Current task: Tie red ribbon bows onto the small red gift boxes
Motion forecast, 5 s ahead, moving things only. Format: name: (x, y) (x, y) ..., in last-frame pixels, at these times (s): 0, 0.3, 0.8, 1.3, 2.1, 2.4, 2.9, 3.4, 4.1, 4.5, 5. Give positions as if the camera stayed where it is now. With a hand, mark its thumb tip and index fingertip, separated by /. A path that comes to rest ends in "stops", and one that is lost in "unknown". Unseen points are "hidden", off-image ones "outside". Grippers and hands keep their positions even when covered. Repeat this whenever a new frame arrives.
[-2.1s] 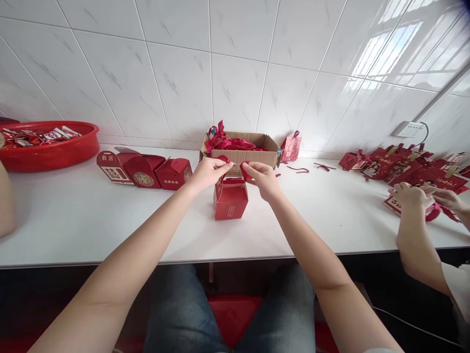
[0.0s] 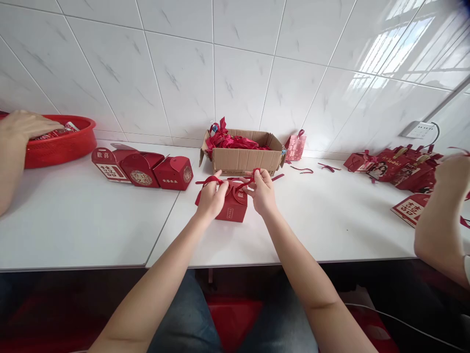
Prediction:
red satin ribbon: (236, 186) (238, 186) (237, 183) (238, 184) (233, 181) (232, 183) (234, 184) (235, 181) (234, 175) (246, 165) (242, 163)
right hand: (255, 167)/(255, 175) (255, 166)/(254, 174) (241, 169)/(237, 173) (239, 170)/(236, 170) (239, 171)/(239, 174) (238, 173)/(239, 175) (238, 174)/(238, 176) (236, 169)/(238, 174) (226, 186)/(229, 168) (243, 122)/(250, 141) (248, 108)/(245, 122)

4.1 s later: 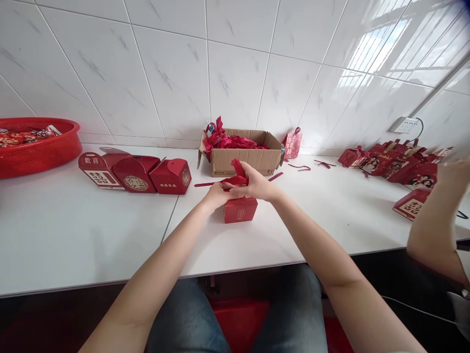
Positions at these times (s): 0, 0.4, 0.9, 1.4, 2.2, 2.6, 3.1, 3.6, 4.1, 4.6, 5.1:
red satin ribbon: (238, 176) (250, 165) (246, 163) (248, 161) (248, 152) (247, 151) (246, 156) (248, 160) (247, 161) (248, 158) (249, 157)
right hand: (231, 187)/(231, 168) (246, 120)/(253, 140) (251, 105)/(247, 120) (243, 121)/(242, 124) (245, 114)/(250, 120) (243, 113)/(245, 119) (242, 113)/(247, 120) (242, 117)/(243, 123) (237, 125)/(241, 127) (243, 118)/(252, 121) (243, 116)/(250, 121)

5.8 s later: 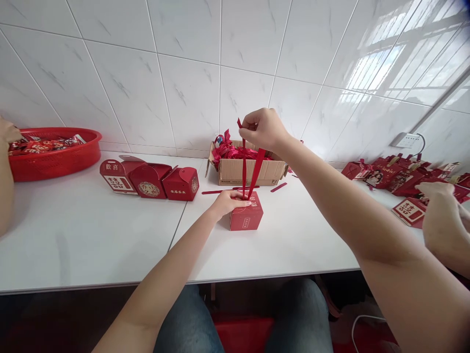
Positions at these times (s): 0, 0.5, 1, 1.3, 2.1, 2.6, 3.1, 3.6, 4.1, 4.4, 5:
small red gift box: (246, 212) (245, 212) (246, 214) (245, 218) (247, 218) (248, 217) (249, 218) (248, 218) (247, 218) (247, 220) (241, 226)
red satin ribbon: (250, 169) (253, 169) (254, 170) (252, 171) (254, 171) (255, 169) (257, 169) (259, 168) (256, 166) (254, 167) (245, 202)
left hand: (254, 205)/(248, 199) (253, 201)/(251, 199) (243, 202)/(245, 207) (243, 205)/(242, 208) (247, 206)/(248, 205) (250, 205)/(250, 205) (253, 207)/(252, 207) (254, 206)/(252, 207) (254, 207)/(251, 207) (253, 210)/(252, 209) (245, 216)/(244, 212)
right hand: (247, 133)/(252, 134) (252, 130)/(254, 133) (251, 129)/(257, 132) (248, 128)/(257, 130) (250, 128)/(255, 134) (250, 128)/(254, 132) (258, 136)/(266, 132) (263, 135)/(261, 129) (261, 130)/(258, 125) (260, 127)/(258, 124) (263, 208)/(263, 212)

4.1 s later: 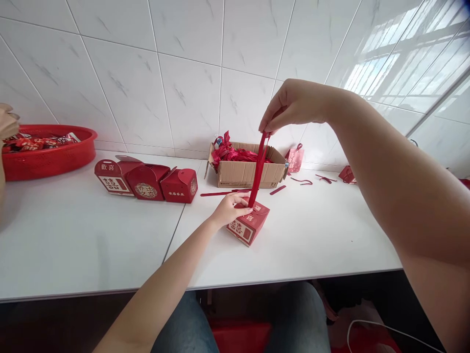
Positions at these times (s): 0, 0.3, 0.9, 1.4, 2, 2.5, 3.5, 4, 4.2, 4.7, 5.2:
small red gift box: (248, 222) (248, 223) (242, 230) (244, 231) (246, 227) (247, 227) stops
red satin ribbon: (258, 170) (257, 170) (246, 206) (246, 205) (242, 203) (242, 204) (241, 203) (250, 196) (250, 194) (245, 210) (245, 208)
left hand: (255, 211)/(252, 210) (255, 214)/(252, 212) (246, 220)/(244, 216) (245, 221)/(245, 218) (246, 222)/(246, 217) (248, 222)/(247, 219) (249, 220)/(245, 219) stops
right hand: (265, 133)/(262, 128) (264, 130)/(261, 127) (265, 212)/(265, 216) (249, 195)/(246, 206) (241, 185)/(237, 203) (240, 195)/(239, 207) (231, 198)/(245, 208) (246, 183)/(248, 198) (249, 181)/(251, 199) (256, 197)/(251, 200) (257, 196)/(252, 201)

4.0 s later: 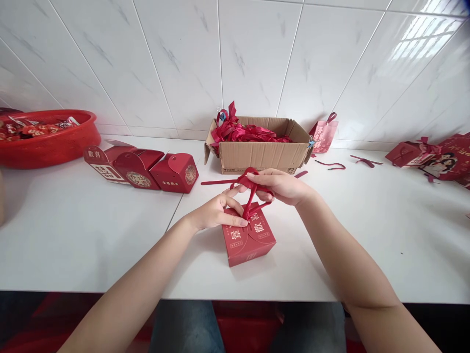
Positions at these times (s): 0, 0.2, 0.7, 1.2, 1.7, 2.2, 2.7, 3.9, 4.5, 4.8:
red satin ribbon: (251, 192) (250, 190) (246, 210) (247, 207) (248, 212) (263, 199) (263, 205) (257, 220) (252, 223) (252, 223)
left hand: (249, 226)/(246, 221) (249, 226)/(246, 222) (248, 227)/(247, 223) (249, 227)/(247, 225) (246, 224)/(244, 224) (251, 228)/(244, 224) (251, 227)/(245, 226) (250, 228)/(247, 226) (227, 214)/(217, 225) (225, 209)/(219, 221)
right hand: (246, 174)/(249, 195) (250, 172)/(251, 199) (262, 192)/(253, 198) (263, 190)/(256, 197) (257, 195)/(253, 199) (275, 182)/(276, 188) (267, 194)/(281, 199) (261, 236)/(275, 240) (260, 240)/(254, 229) (261, 240)/(255, 229)

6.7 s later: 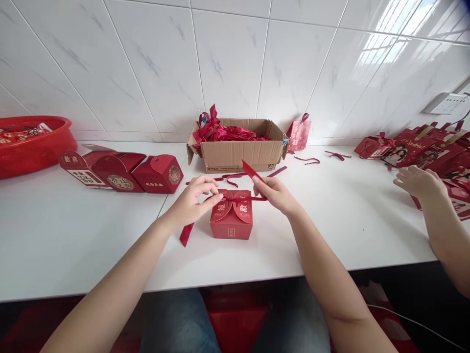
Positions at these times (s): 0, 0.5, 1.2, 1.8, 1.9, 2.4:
left hand: (223, 196)/(217, 203) (220, 205)/(213, 213) (216, 203)/(207, 215) (219, 202)/(209, 211) stops
right hand: (250, 178)/(256, 196) (239, 202)/(244, 211) (254, 193)/(248, 201) (255, 181)/(247, 188) stops

